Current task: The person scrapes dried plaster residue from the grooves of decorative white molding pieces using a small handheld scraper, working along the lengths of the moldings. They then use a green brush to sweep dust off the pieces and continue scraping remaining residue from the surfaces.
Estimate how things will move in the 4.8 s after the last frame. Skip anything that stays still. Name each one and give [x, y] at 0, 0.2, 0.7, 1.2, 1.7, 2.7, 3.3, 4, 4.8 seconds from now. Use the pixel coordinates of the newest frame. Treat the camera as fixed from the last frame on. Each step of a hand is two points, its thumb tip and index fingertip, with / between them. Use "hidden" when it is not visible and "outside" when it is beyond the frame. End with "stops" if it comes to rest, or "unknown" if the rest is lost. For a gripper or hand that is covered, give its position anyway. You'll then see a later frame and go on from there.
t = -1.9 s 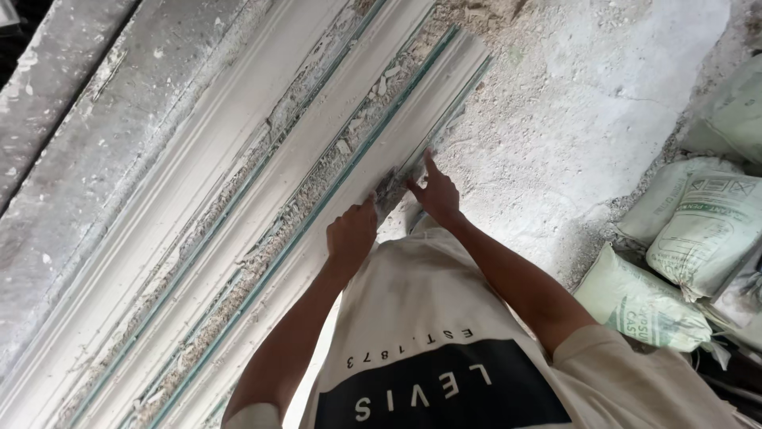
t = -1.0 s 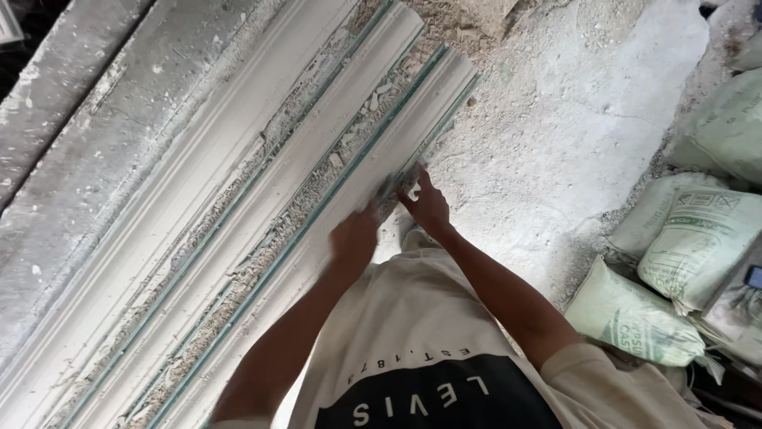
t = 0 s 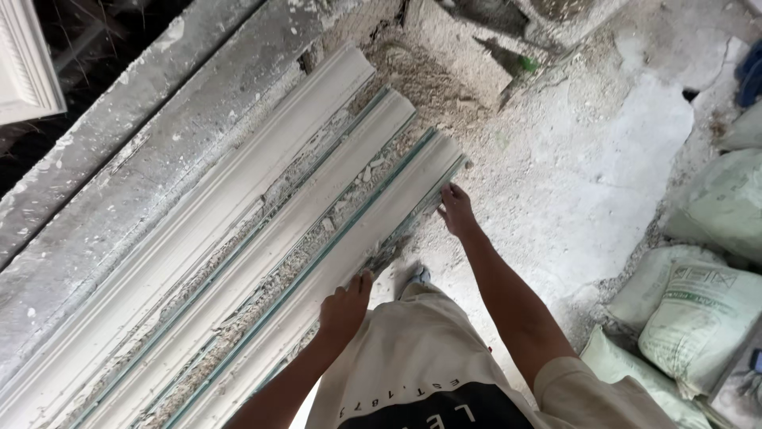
small metal scraper with purple handle: [376, 265] [413, 218] [429, 211] [457, 176] [364, 279] [320, 308] outside outside outside
left hand: [360, 294]/[366, 269] [403, 240]/[406, 222] [413, 236]/[415, 221] [454, 190]/[447, 191] [346, 310]/[356, 282] [305, 328]/[310, 313] outside outside outside
right hand: [440, 177]/[434, 176] [439, 173]/[434, 176] [434, 186]/[432, 179] [442, 184]/[431, 176] [432, 189]/[431, 191] [497, 140]/[498, 131] [254, 323]/[249, 320] outside outside

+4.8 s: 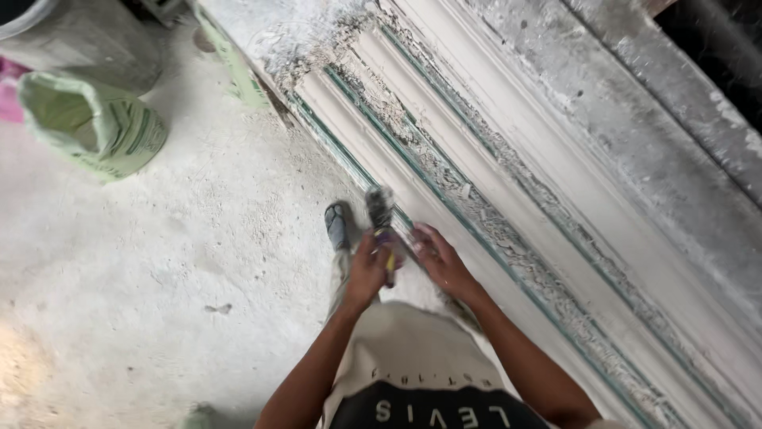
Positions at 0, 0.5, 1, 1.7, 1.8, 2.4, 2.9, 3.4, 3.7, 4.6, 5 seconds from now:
small metal scraper with purple handle: [383, 230] [403, 156] [391, 145] [351, 86] [335, 71] [348, 16] outside outside stops
green hand brush: hidden hidden hidden hidden hidden hidden hidden hidden hidden outside [417, 156]
left hand: [386, 245]/[388, 239] [363, 152]/[363, 140] [394, 175]/[399, 163] [360, 123]/[363, 113] [340, 104]/[343, 83] [347, 37]/[346, 40] outside [416, 55]/[426, 38] [428, 65]/[427, 46] outside [404, 151]/[395, 158]
right hand: [419, 248]/[417, 226] [407, 174]/[415, 165] [395, 169]/[402, 152] [350, 110]/[361, 96] [340, 90]/[346, 78] [402, 144]/[401, 139] [483, 165]/[477, 164] [459, 172]/[476, 160] [460, 169]/[475, 158] outside [486, 251]/[488, 246]

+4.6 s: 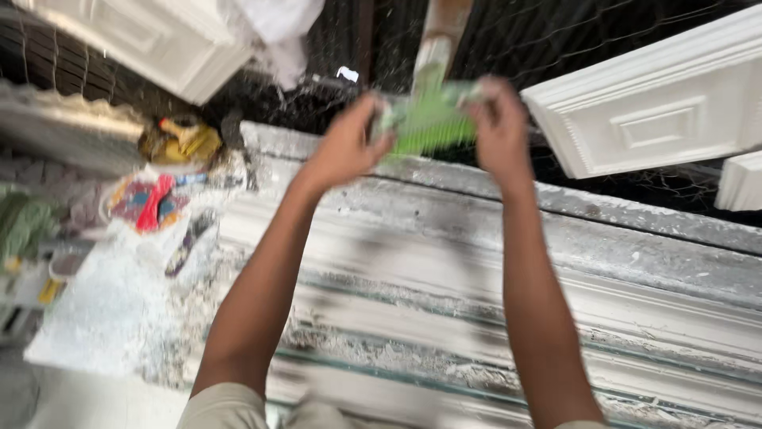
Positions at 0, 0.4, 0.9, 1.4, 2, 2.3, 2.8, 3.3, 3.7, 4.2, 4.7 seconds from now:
green hand brush: [429, 117] [327, 337] [350, 311] [326, 287] [368, 320] [241, 263] [287, 271] [165, 292] [252, 294] [322, 324] [367, 368]
left hand: [388, 138]/[386, 120] [313, 344]/[311, 348] [340, 328]/[343, 319] [331, 293]/[320, 279] [364, 316]/[366, 292] [241, 267]/[252, 272] [284, 289]/[281, 259] [172, 311]/[166, 285] [255, 316]/[248, 285] [320, 331]/[313, 298] [364, 371]/[352, 331]
right hand: [468, 108]/[471, 103] [437, 370]/[436, 360] [373, 333]/[377, 320] [384, 362]/[388, 349] [395, 347]/[401, 334] [412, 351]/[424, 337] [408, 361]/[421, 343] [383, 361]/[391, 341] [344, 352]/[351, 331] [369, 365]/[377, 345] [385, 369]/[394, 350]

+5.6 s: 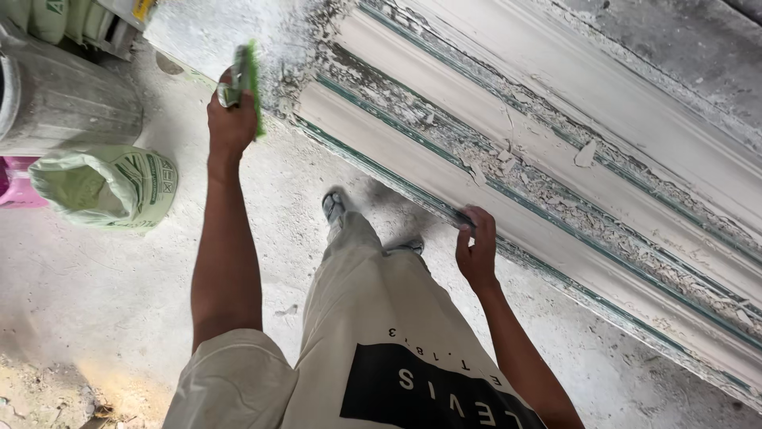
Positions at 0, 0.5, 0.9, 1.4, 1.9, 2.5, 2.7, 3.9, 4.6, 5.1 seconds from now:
small metal scraper with purple handle: [317, 0] [317, 0] [317, 0] [317, 0] [317, 0] [317, 0] [317, 0] [317, 0] [317, 0] outside
green hand brush: [244, 88] [268, 62] [305, 47] [348, 48] [372, 37] [478, 78] [564, 151] outside hidden hidden
left hand: [249, 89]/[237, 67] [278, 63]/[284, 56] [315, 67]/[321, 48] [358, 72]/[371, 31] [380, 60]/[381, 10] [482, 64]/[462, 51] [575, 139]/[571, 140] outside outside outside
right hand: [464, 225]/[465, 211] [406, 208]/[402, 197] [385, 196]/[383, 185] [423, 222]/[426, 210] [496, 215]/[500, 202] [570, 174]/[575, 159] [584, 157]/[593, 141] outside outside [444, 71]/[458, 43]

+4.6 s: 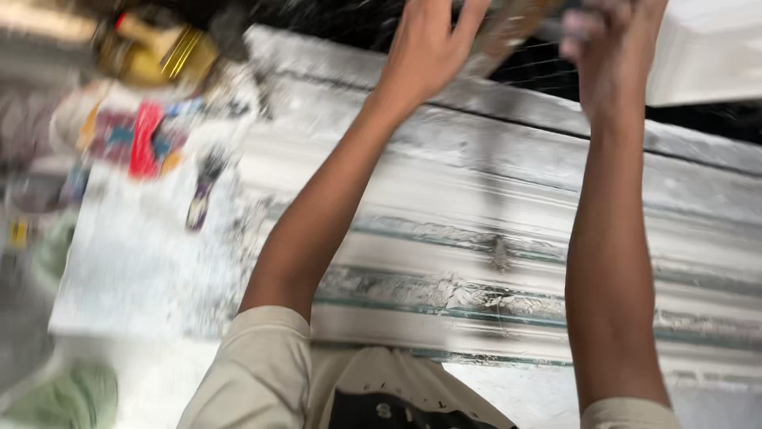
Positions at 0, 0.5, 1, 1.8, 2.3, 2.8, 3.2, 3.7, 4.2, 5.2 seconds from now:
small metal scraper with purple handle: [202, 191] [201, 184] [218, 225] [257, 185] [229, 211] [242, 197] [248, 185] [240, 196] [241, 188] [243, 181]
left hand: [438, 27]/[425, 1] [211, 204]/[193, 192] [224, 232]/[215, 219] [264, 199]/[268, 195] [240, 222]/[236, 214] [244, 220]/[243, 206] [255, 210]/[256, 199] [245, 211]/[244, 207] [243, 212]/[245, 198] [247, 201]/[246, 188]
right hand: [641, 20]/outside [352, 218]/[354, 191] [350, 215]/[353, 188] [274, 186]/[282, 151] [258, 180]/[265, 166] [262, 168]/[267, 172] [263, 158]/[263, 162] [264, 167]/[266, 170] [276, 171]/[276, 174] [277, 163]/[281, 162]

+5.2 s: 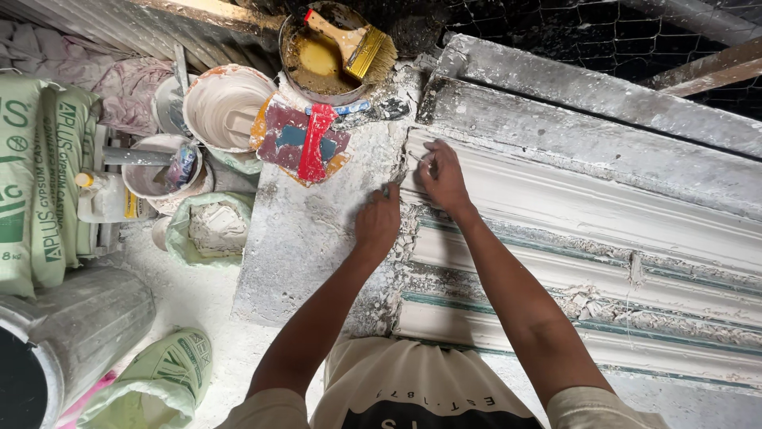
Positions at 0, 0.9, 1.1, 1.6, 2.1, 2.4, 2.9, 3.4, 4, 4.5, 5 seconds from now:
small metal scraper with purple handle: [394, 184] [400, 161] [400, 149] [383, 159] [401, 147] [376, 206] [441, 243] [479, 219] [420, 199] [424, 197] [448, 230]
left hand: [388, 202]/[386, 187] [397, 175]/[394, 171] [403, 164]/[401, 164] [397, 147]/[392, 153] [401, 152]/[397, 157] [380, 219]/[374, 196] [449, 281]/[432, 241] [435, 261]/[426, 242] [436, 258]/[421, 239] [434, 265]/[423, 251] [436, 245]/[431, 235]
right hand: [420, 164]/[424, 163] [420, 179]/[425, 177] [419, 181]/[424, 178] [420, 179]/[425, 176] [423, 174]/[425, 170] [463, 200]/[462, 188] [452, 249]/[440, 248] [471, 218]/[481, 222] [420, 202]/[430, 202] [418, 203]/[430, 201] [519, 263]/[524, 248]

